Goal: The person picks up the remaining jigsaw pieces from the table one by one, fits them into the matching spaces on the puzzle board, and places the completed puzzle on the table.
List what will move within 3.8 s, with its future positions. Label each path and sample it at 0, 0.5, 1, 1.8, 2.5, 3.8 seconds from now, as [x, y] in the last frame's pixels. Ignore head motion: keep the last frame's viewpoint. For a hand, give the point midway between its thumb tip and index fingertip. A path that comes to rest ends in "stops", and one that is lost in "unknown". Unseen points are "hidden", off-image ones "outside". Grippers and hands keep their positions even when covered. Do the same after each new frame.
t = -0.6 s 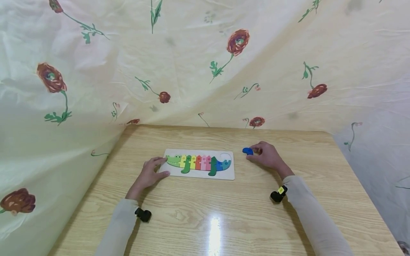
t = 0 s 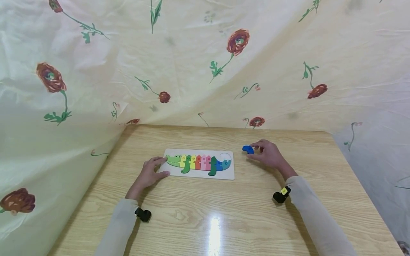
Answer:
blue puzzle piece: [248, 149] [242, 148] [234, 150] [228, 153] [226, 155] [225, 155]
right hand: [255, 152] [249, 151] [241, 152] [235, 155] [234, 156] [232, 157]

